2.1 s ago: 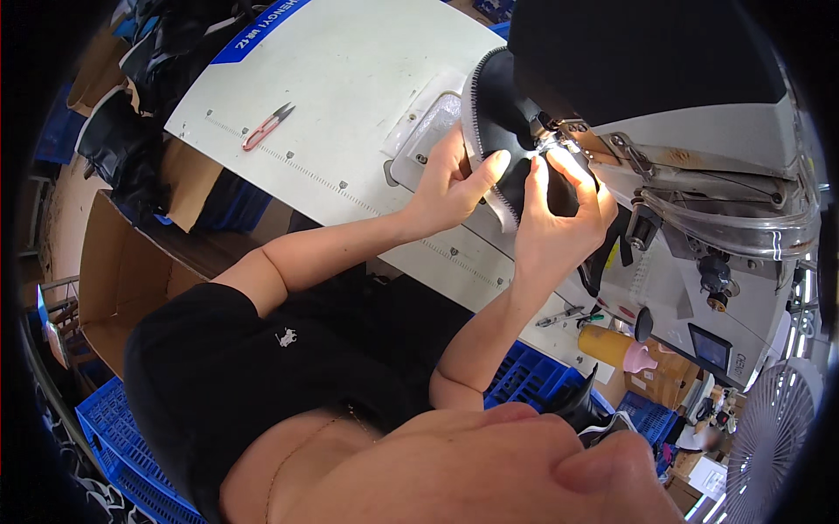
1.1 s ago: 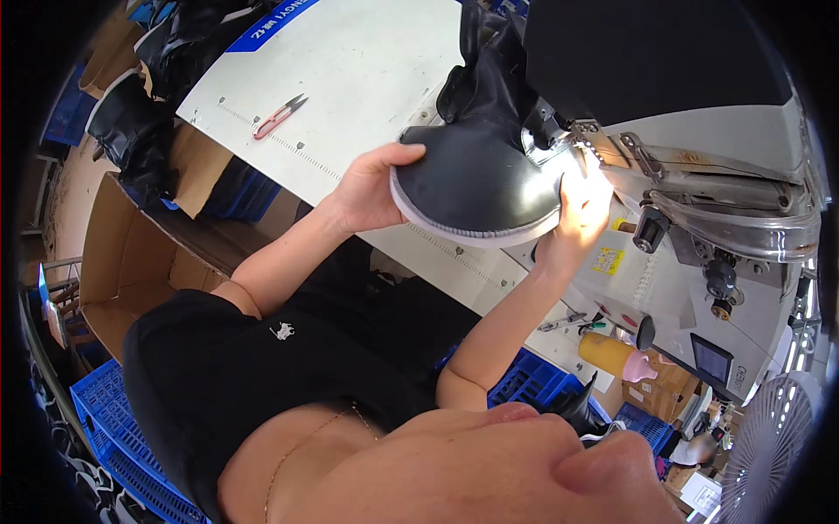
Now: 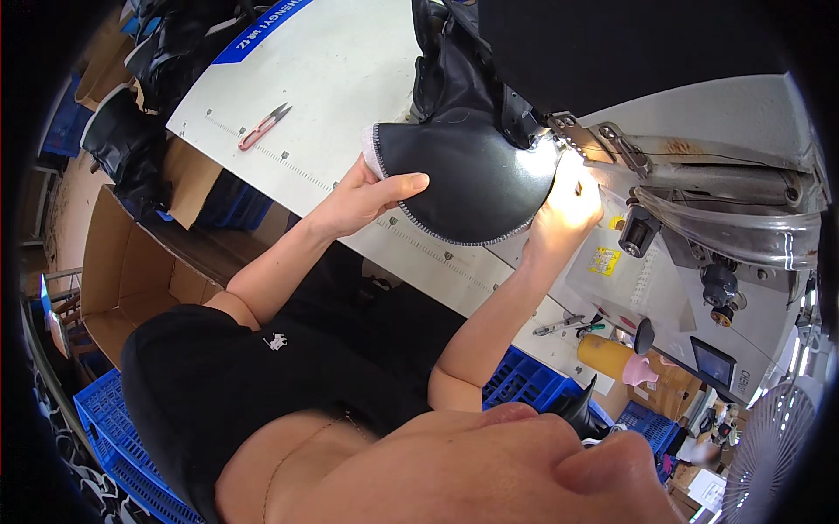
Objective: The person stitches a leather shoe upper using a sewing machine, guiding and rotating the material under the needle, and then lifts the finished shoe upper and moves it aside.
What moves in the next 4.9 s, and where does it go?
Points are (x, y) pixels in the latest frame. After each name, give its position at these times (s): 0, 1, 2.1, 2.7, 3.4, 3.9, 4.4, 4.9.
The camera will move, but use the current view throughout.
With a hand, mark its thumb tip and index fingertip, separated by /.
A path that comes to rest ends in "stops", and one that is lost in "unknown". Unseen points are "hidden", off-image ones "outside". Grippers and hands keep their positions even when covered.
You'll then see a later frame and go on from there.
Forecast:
black leather boot upper: (465, 131) (468, 137) (438, 161) (445, 174) (452, 160) (460, 161) (440, 155) (445, 143)
left hand: (417, 181)/(431, 146) (426, 189)/(438, 159) (309, 132)/(343, 73) (333, 195)/(341, 140) (332, 129)/(353, 92) (337, 130)/(355, 99) (322, 148)/(340, 111) (324, 76)/(361, 58)
right hand: (571, 162)/(560, 159) (572, 155)/(555, 170) (567, 180)/(575, 171) (570, 157)/(580, 146) (571, 164)/(575, 156) (581, 168)/(582, 161) (585, 173)/(583, 166) (551, 219)/(569, 200)

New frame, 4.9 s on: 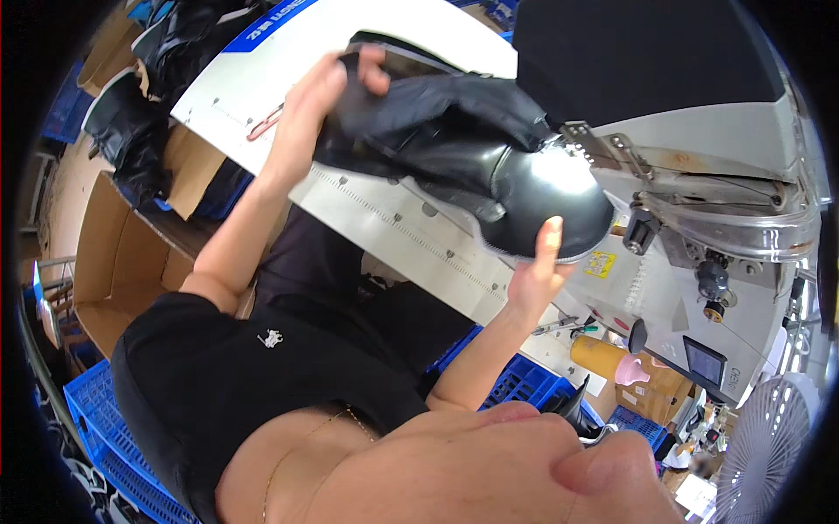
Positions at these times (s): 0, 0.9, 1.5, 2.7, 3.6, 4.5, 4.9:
black leather boot upper: (465, 151) (500, 162) (505, 157) (506, 147) (506, 146) (484, 132) (481, 137)
left hand: (361, 75)/(394, 62) (450, 170)/(509, 174) (467, 148)/(525, 141) (471, 145)/(525, 138) (466, 147)/(519, 135) (482, 177)/(524, 141) (472, 203)/(525, 146)
right hand: (555, 228)/(572, 212) (563, 213)/(565, 197) (573, 196)/(571, 189) (578, 193)/(576, 185) (576, 186)/(568, 187) (597, 175)/(588, 163) (581, 180)/(569, 168)

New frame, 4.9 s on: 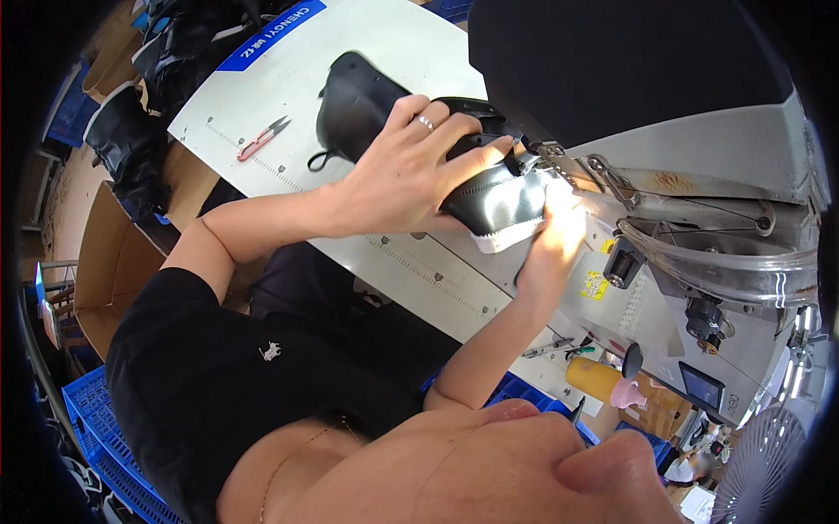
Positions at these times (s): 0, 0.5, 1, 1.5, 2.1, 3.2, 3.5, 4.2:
black leather boot upper: (459, 151) (455, 167) (453, 171) (459, 175) (465, 185) (462, 208) (457, 200) (440, 215)
left hand: (452, 222)/(503, 158) (447, 236)/(498, 159) (468, 243)/(500, 164) (472, 243)/(502, 160) (433, 278)/(491, 202) (446, 142)/(479, 102) (481, 148)/(474, 90) (513, 175)/(510, 162)
right hand: (570, 192)/(557, 179) (547, 188)/(544, 185) (557, 188)/(545, 171) (553, 185)/(541, 168) (563, 200)/(562, 186) (531, 205)/(588, 197) (502, 193)/(556, 180) (542, 193)/(564, 186)

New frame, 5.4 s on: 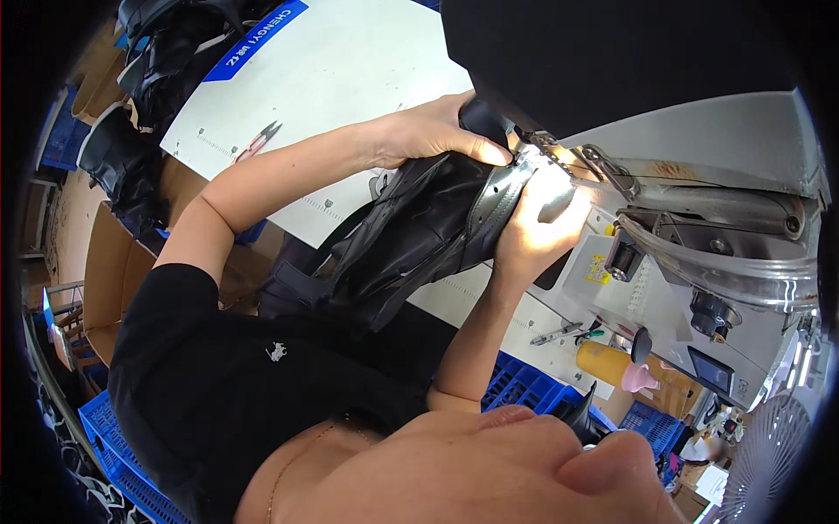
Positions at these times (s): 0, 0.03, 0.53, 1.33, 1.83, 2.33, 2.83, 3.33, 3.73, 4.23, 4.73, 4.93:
black leather boot upper: (439, 210) (438, 209) (438, 210) (440, 203) (436, 199) (472, 160) (484, 159) (488, 156) (510, 170) (497, 190) stops
left hand: (506, 169)/(500, 129) (506, 169)/(500, 129) (508, 162)/(499, 151) (519, 155)/(503, 156) (514, 150)/(494, 152) (410, 199)/(449, 126) (447, 155)/(509, 124) (450, 154)/(508, 125) (462, 129)/(505, 113) (492, 124)/(508, 99) (506, 137)/(521, 121) (512, 136)/(523, 119)
right hand: (535, 180)/(563, 168) (536, 179)/(561, 169) (544, 175)/(557, 173) (545, 176)/(558, 173) (551, 163)/(554, 161) (494, 227)/(533, 212) (573, 196)/(581, 185) (574, 195)/(583, 183) (497, 250)/(511, 237) (464, 251)/(523, 206) (470, 248)/(522, 206) (472, 248)/(522, 205)

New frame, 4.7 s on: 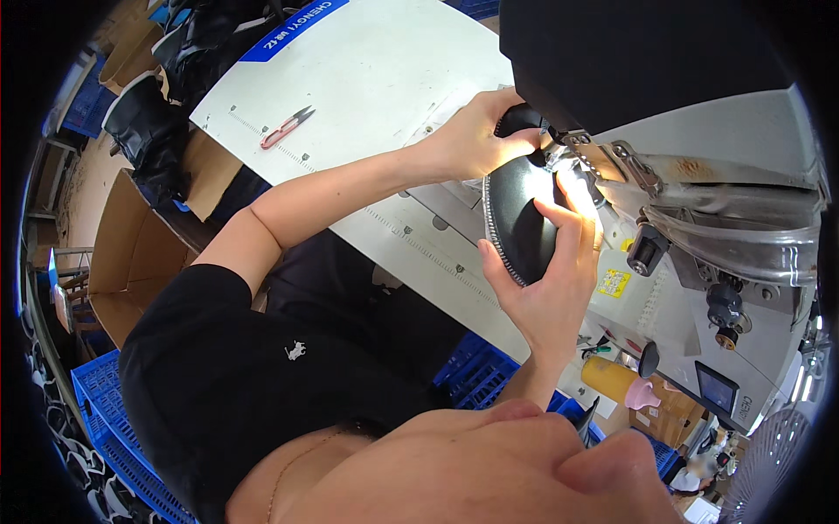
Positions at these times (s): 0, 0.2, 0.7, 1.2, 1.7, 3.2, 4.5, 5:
black leather boot upper: (522, 190) (521, 191) (521, 192) (542, 184) (505, 144) (478, 153) (468, 175) (468, 176)
left hand: (536, 141)/(550, 127) (542, 140)/(553, 125) (541, 141)/(554, 129) (525, 152)/(530, 120) (523, 212)/(517, 183) (402, 110)/(391, 67) (394, 196)/(382, 167) (395, 199)/(384, 171)
right hand: (493, 244)/(547, 207) (495, 244)/(547, 206) (492, 240)/(547, 204) (550, 255)/(600, 223) (574, 192)/(592, 186) (584, 184)/(581, 178) (569, 189)/(573, 192) (570, 186)/(570, 188)

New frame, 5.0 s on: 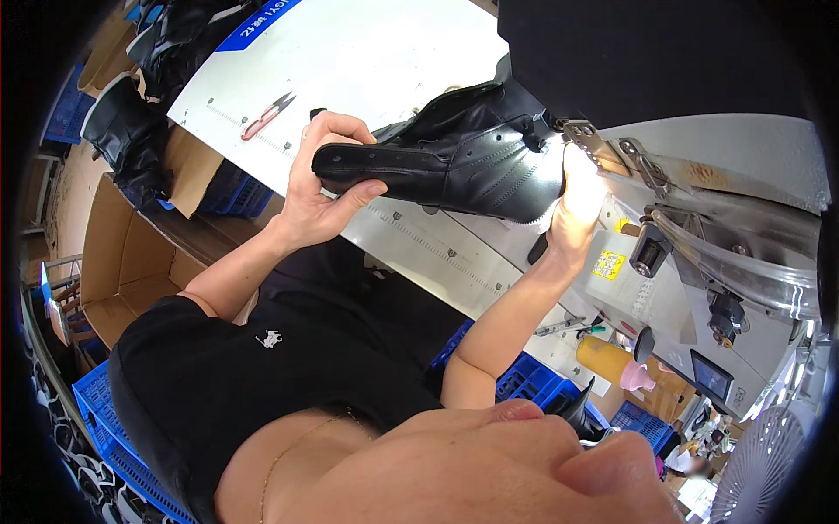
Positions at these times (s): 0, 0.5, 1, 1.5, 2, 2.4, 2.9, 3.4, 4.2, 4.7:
black leather boot upper: (459, 160) (460, 158) (462, 158) (474, 153) (488, 151) (501, 135) (503, 131) (508, 134) (499, 131) (490, 134)
right hand: (565, 168)/(564, 170) (561, 168)/(561, 169) (557, 166)/(555, 166) (582, 169)/(576, 153) (559, 210)/(563, 184) (571, 192)/(567, 176) (559, 190)/(549, 182) (562, 189)/(556, 180) (575, 184)/(573, 169) (588, 179)/(581, 166)

